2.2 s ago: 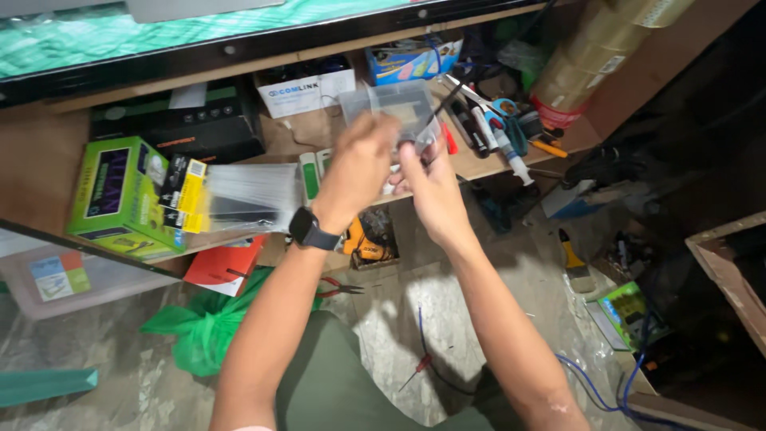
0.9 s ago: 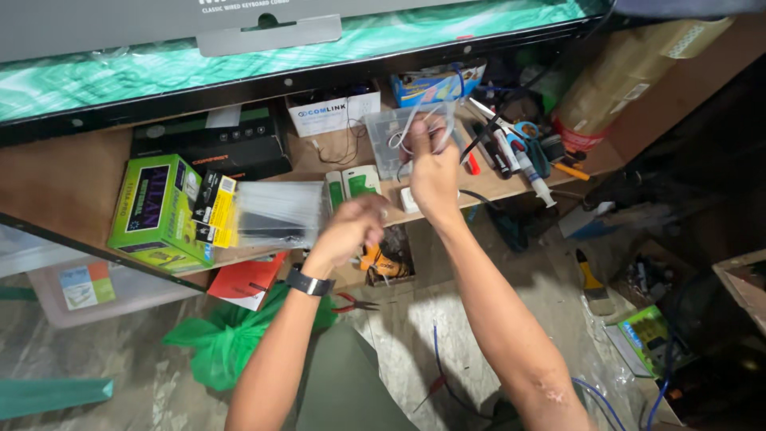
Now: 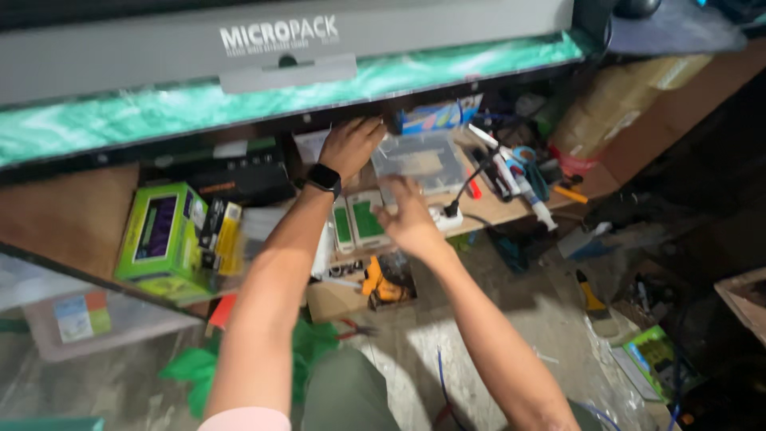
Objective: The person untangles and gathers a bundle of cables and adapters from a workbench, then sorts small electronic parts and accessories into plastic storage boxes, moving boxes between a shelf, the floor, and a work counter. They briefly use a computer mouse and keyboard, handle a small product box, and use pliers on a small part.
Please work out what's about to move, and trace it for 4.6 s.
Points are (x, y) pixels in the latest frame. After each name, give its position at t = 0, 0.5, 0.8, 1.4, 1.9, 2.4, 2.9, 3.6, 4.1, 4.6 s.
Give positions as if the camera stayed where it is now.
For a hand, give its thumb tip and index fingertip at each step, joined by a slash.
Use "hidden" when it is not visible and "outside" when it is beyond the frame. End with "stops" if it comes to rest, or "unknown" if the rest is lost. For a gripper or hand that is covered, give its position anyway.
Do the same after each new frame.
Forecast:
thin black wire: hidden hidden hidden hidden (348, 165) hidden hidden hidden (371, 136) hidden
black computer mouse: (638, 6) (638, 6) (638, 6) (638, 6) hidden hidden hidden hidden hidden outside
left hand: (376, 135)/(387, 122) (365, 126)/(365, 116) (366, 92)/(359, 81) (351, 134)/(359, 119) (345, 185)/(333, 179) (362, 116)/(369, 105) (354, 134)/(372, 119) (336, 119)/(327, 127) (357, 149)/(343, 139) (420, 202)/(430, 198)
right hand: (378, 210)/(381, 180) (379, 202)/(379, 176) (387, 202)/(386, 176) (399, 203)/(395, 180) (404, 213)/(399, 195) (395, 214)/(389, 201) (394, 206)/(389, 196) (394, 209)/(389, 202) (401, 213)/(397, 208) outside

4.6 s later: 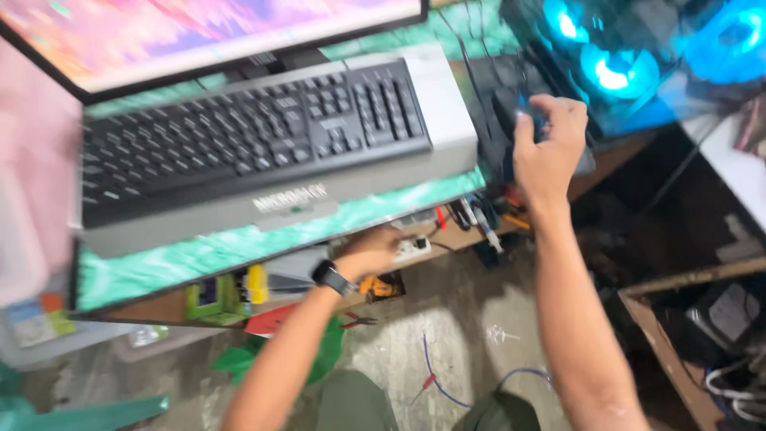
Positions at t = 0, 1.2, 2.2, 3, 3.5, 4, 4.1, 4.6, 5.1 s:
black computer mouse: (530, 120) (508, 106) (507, 105) (510, 106) stops
left hand: (394, 250)/(402, 244) (371, 224)/(369, 221) (388, 240)/(391, 226) (388, 230)/(406, 213) (390, 227)/(405, 209) (392, 226)/(408, 209) (390, 225)/(409, 208) (391, 224)/(388, 206) (65, 283)/(72, 268)
right hand: (518, 120)/(529, 103) (498, 119)/(512, 86) (499, 117)/(509, 93) (503, 120)/(508, 99) (501, 120)/(508, 97) (499, 116)/(512, 88) (504, 110)/(516, 84) (398, 152)/(389, 132) (94, 238)/(61, 220)

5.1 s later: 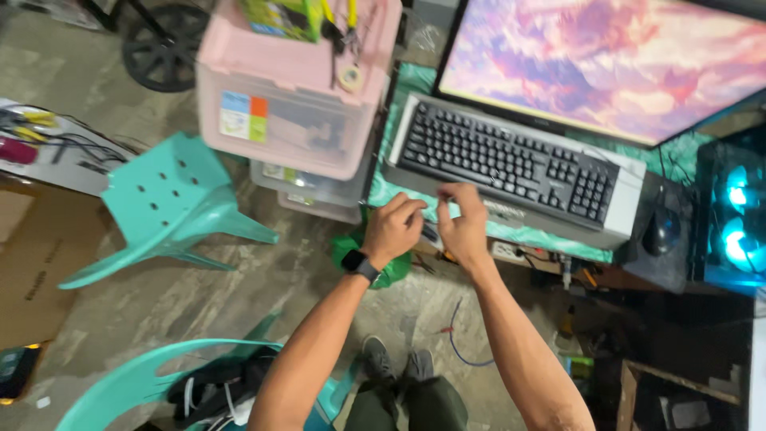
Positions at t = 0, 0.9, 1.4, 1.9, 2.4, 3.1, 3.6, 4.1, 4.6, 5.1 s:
yellow-handled pliers: (340, 29) (340, 29) (340, 29) (340, 29) (340, 29) (351, 37) (362, 21) (385, 135) (448, 238) (522, 348)
slim metal tool: (367, 29) (367, 29) (367, 29) (367, 29) (362, 34) (381, 28) (395, 24) (406, 123) (491, 222) (564, 314)
small bundle of wires: (357, 48) (357, 48) (359, 42) (366, 59) (317, 76) (341, 91) (333, 75) (388, 108) (452, 210) (535, 305)
black cable tie: (333, 65) (333, 65) (333, 65) (333, 65) (333, 65) (344, 22) (320, 48) stops
left hand: (418, 212)/(423, 207) (322, 100)/(320, 98) (302, 76)/(306, 70) (315, 55)/(321, 40) (306, 45)/(307, 50) (328, 69)/(324, 64) (331, 46)/(333, 48) (393, 89)/(406, 97) (470, 205)/(485, 215) (587, 329)/(598, 335)
right hand: (444, 201)/(442, 190) (357, 106)/(360, 108) (336, 14)/(350, 18) (361, 22)/(368, 29) (336, 1)/(361, 5) outside/(349, 1) outside (389, 93)/(374, 70) (480, 225)/(495, 208) (543, 343)/(570, 339)

